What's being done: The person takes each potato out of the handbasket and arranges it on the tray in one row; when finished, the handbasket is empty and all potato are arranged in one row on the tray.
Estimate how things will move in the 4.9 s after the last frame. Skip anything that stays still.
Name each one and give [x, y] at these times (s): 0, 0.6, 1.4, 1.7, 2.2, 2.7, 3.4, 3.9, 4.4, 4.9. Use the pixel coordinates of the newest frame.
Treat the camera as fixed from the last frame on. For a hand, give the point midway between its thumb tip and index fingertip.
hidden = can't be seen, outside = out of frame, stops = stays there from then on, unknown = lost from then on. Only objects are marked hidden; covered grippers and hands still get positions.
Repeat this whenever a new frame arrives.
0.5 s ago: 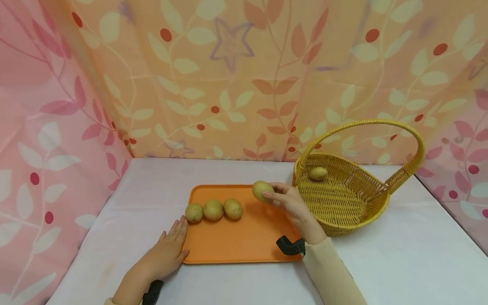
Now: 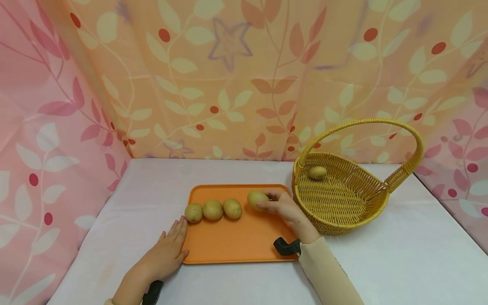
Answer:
right hand: [256, 200] [253, 205] [255, 208] [257, 206] [255, 205] [257, 203] [266, 190] [309, 173] [323, 161] [321, 162]

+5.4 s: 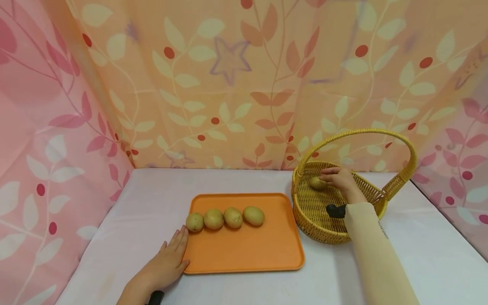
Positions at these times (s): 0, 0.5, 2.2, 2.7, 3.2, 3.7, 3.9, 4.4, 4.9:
yellow-brown oval potato: [318, 182] [319, 183] [318, 168] [316, 173] [298, 185] [275, 196] [270, 201] [268, 203] [271, 208]
right hand: [321, 174] [320, 181] [315, 164] [316, 171] [299, 183] [275, 195] [270, 200] [267, 201] [271, 204]

